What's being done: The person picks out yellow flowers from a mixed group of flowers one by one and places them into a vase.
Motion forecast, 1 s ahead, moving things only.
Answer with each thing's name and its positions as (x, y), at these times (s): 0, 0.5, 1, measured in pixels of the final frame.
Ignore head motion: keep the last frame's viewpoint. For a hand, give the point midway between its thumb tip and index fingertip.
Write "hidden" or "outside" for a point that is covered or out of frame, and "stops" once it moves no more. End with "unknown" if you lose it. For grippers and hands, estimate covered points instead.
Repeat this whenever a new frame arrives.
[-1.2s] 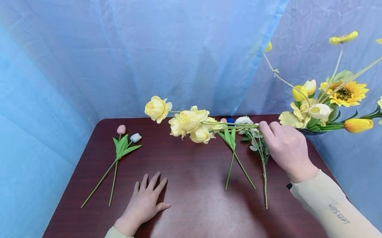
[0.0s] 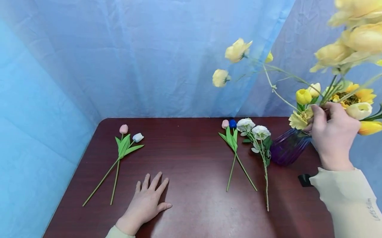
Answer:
pale yellow flower spray: (331, 69) (344, 77) (351, 80)
right hand: (317, 105) (334, 103) (335, 105)

